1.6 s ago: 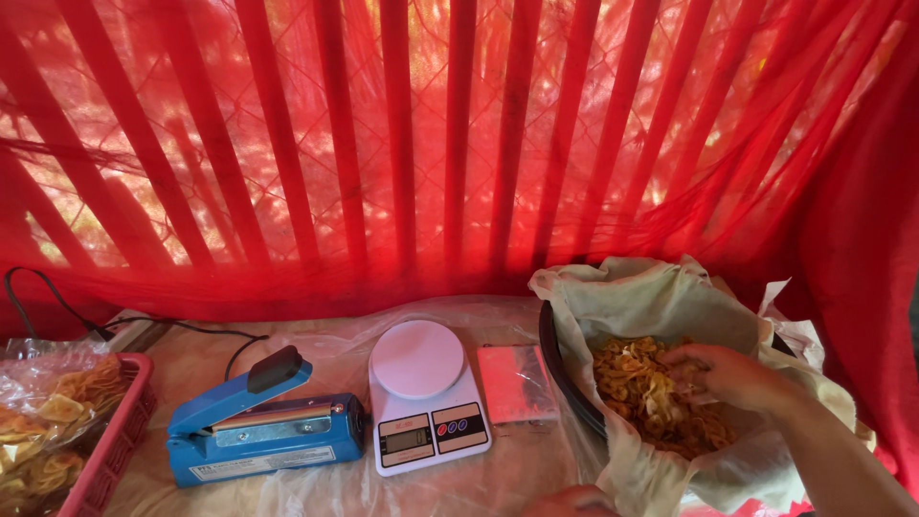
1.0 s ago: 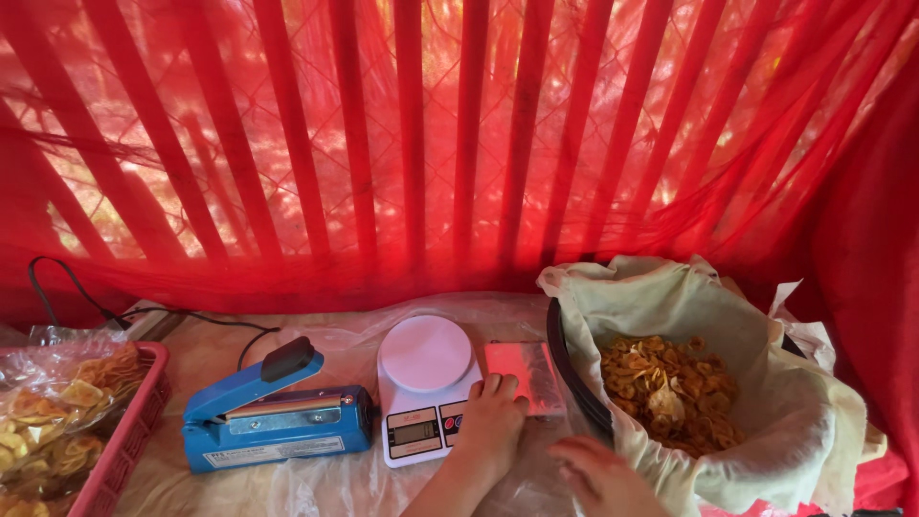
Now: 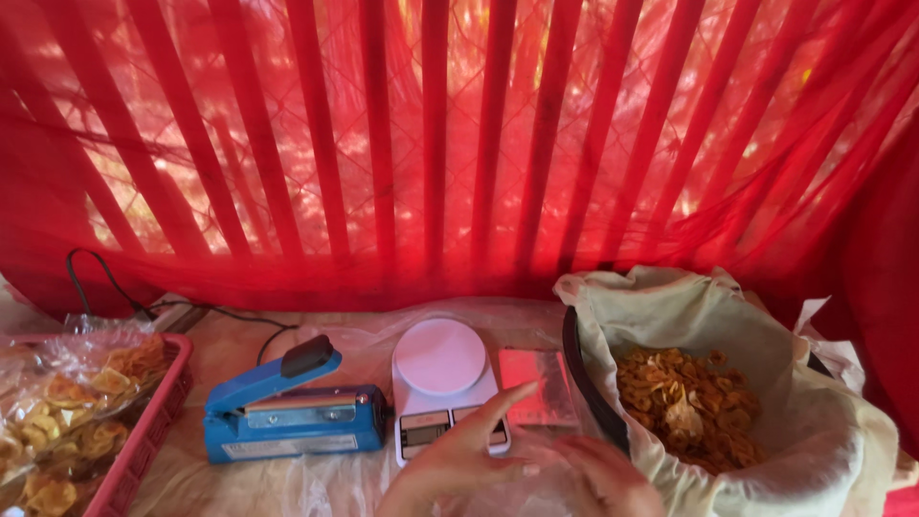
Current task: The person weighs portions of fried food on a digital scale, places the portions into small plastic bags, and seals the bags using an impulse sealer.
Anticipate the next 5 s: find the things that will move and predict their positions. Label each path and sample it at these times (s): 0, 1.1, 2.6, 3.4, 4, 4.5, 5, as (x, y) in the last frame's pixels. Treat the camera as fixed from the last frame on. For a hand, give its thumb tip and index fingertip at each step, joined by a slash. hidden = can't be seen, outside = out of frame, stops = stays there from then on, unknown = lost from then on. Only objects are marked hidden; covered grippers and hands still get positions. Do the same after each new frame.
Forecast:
small clear plastic bag: (534, 467) (549, 470) (569, 413) (555, 401) (557, 399) (570, 403) (552, 393)
yellow fried chip: hidden hidden hidden hidden (603, 363) (564, 389) hidden
left hand: (531, 469)/(534, 387) (509, 457)/(512, 465) (551, 408)/(557, 405) (548, 395)/(552, 380) (548, 396)/(556, 379) (548, 386)/(558, 359) (534, 375)/(541, 344)
right hand: (575, 464)/(565, 441) (597, 441)/(582, 435) (658, 413)/(648, 398) (692, 418)/(686, 391) (618, 373)/(609, 377) (577, 383)/(576, 368) (671, 399)/(656, 384)

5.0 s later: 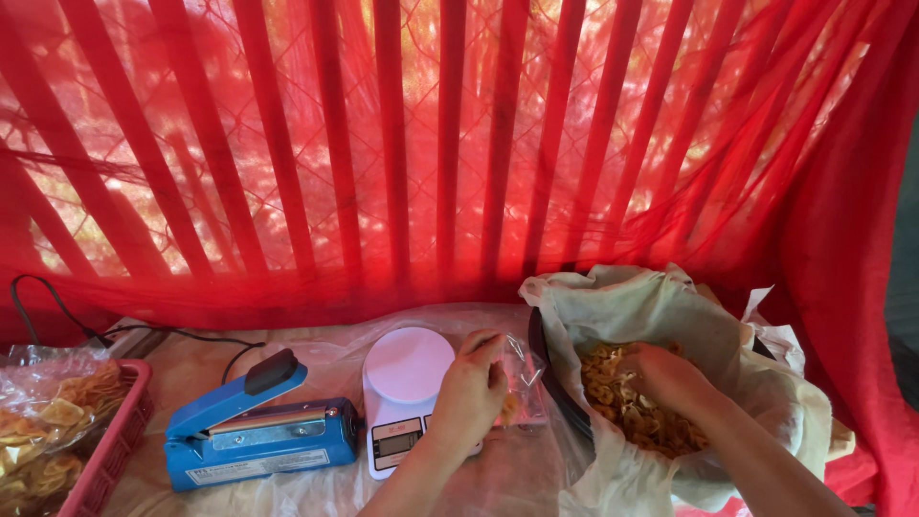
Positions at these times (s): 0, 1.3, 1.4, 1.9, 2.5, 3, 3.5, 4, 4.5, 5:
small clear plastic bag: (515, 382) (514, 391) (517, 390) (524, 396) (513, 397) (530, 397) (507, 394) (512, 398) (515, 400) (533, 406)
left hand: (497, 367)/(503, 336) (502, 374)/(508, 344) (506, 375)/(512, 346) (509, 378)/(515, 354) (501, 379)/(507, 348) (519, 379)/(523, 354) (491, 380)/(495, 347) (497, 384)/(500, 351) (501, 387)/(505, 355) (521, 391)/(528, 360)
right hand: (630, 382)/(617, 370) (636, 371)/(627, 360) (635, 357)/(626, 347) (568, 344)/(562, 332) (639, 370)/(633, 363) (552, 357)/(539, 348) (639, 413)/(611, 385) (634, 362)/(625, 352) (652, 369)/(645, 359) (554, 352)/(547, 338)

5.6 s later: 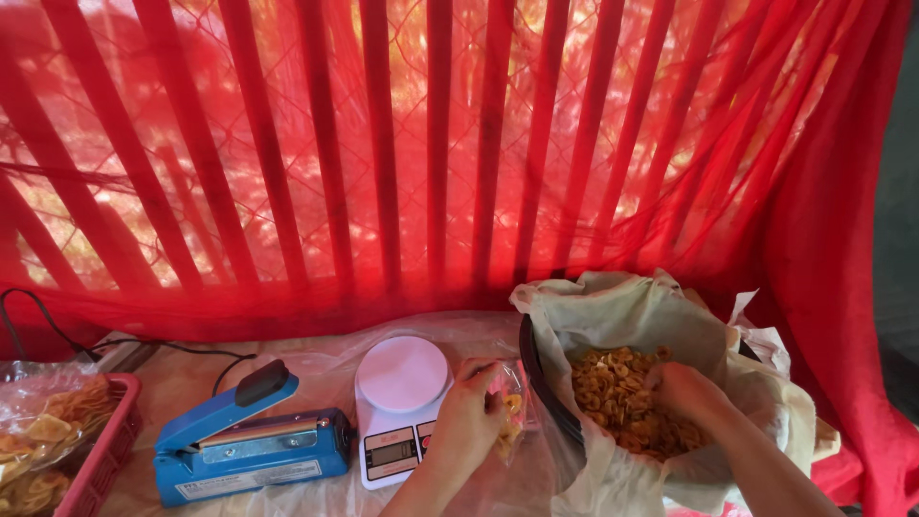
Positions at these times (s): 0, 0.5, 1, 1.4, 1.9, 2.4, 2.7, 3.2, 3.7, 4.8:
yellow fried chip: hidden hidden hidden hidden hidden (624, 355) (624, 365) (600, 370) hidden hidden
right hand: (653, 398)/(652, 387) (632, 374)/(641, 371) (557, 365)/(557, 362) (605, 340)/(600, 333) (619, 358)/(611, 349) (637, 351)/(622, 345) (636, 358)/(624, 355) (608, 370)/(599, 371) (588, 348)/(580, 338) (702, 399)/(702, 401)

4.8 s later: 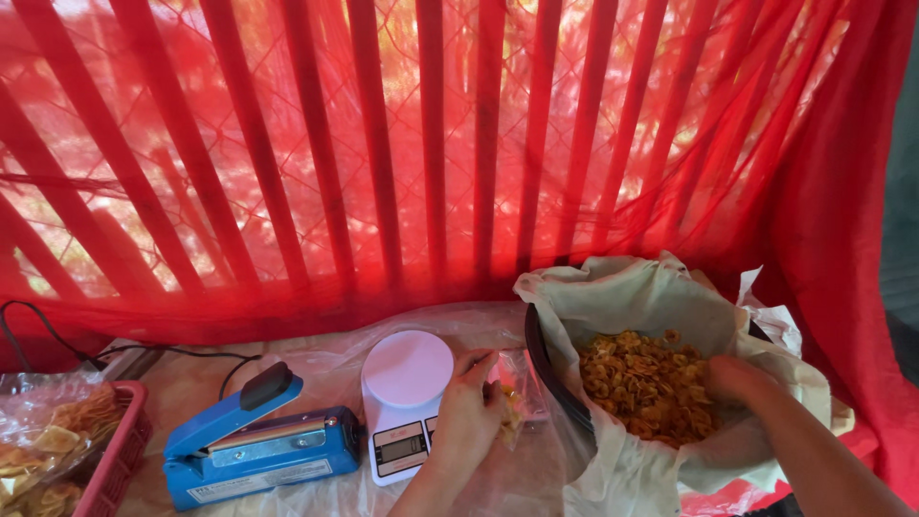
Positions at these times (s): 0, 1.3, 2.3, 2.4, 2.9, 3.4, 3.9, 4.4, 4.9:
right hand: (706, 384)/(706, 386) (639, 414)/(651, 375) (640, 378)/(639, 357) (643, 385)/(646, 371) (669, 391)/(665, 375) (645, 384)/(658, 380) (585, 356)/(584, 347) (674, 405)/(678, 388) (649, 372)/(641, 369)

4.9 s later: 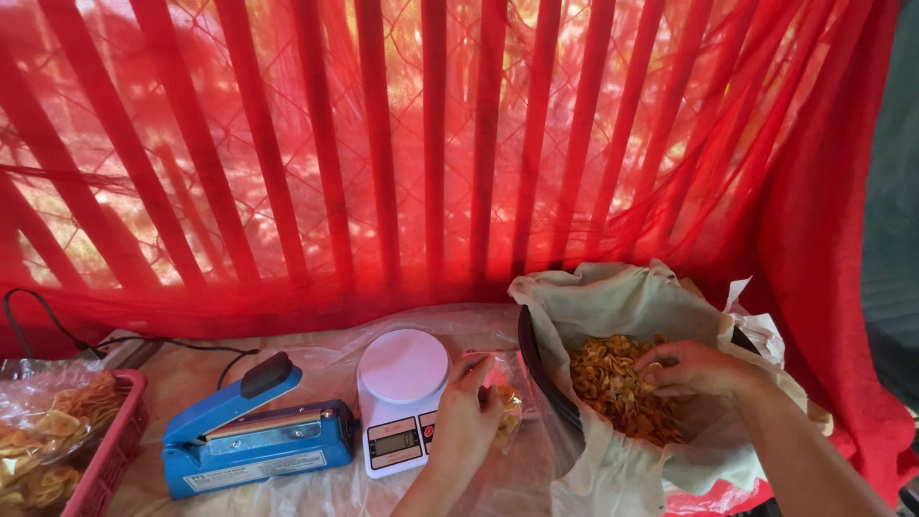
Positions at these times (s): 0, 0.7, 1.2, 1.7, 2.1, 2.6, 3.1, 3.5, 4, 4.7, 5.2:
small clear plastic bag: (507, 404) (510, 404) (505, 397) (513, 397) (499, 395) (504, 389) (512, 394) (524, 396) (512, 395) (526, 393) (508, 390)
yellow fried chip: hidden hidden hidden hidden hidden (679, 378) (649, 359) hidden hidden hidden hidden
left hand: (494, 391)/(491, 358) (496, 394)/(497, 359) (495, 385)/(489, 357) (482, 388)/(492, 360) (481, 384)/(487, 356) (485, 383)/(490, 354) (496, 394)/(500, 364) (507, 394)/(512, 365) (494, 389)/(499, 361) (508, 392)/(513, 361) (497, 392)/(499, 362)
right hand: (646, 375)/(638, 372) (591, 351)/(583, 350) (528, 364)/(512, 355) (536, 381)/(531, 375) (670, 378)/(671, 378) (686, 378)/(679, 380) (650, 365)/(655, 367) (550, 356)/(545, 349) (669, 395)/(661, 382) (545, 362)/(538, 354) (688, 378)/(689, 376)

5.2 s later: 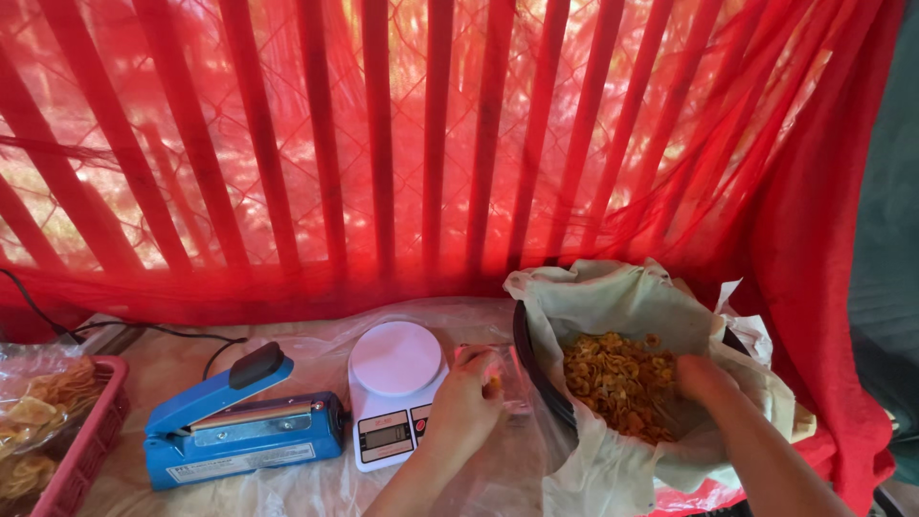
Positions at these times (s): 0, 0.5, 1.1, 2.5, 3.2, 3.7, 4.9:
left hand: (491, 387)/(493, 358) (493, 395)/(498, 362) (487, 395)/(493, 360) (493, 381)/(494, 352) (472, 366)/(479, 336) (479, 371)/(485, 338) (475, 375)/(482, 343)
right hand: (675, 376)/(676, 374) (652, 373)/(647, 365) (659, 359)/(654, 360) (521, 371)/(510, 366) (587, 397)/(570, 369) (652, 364)/(641, 356) (667, 367)/(661, 364)

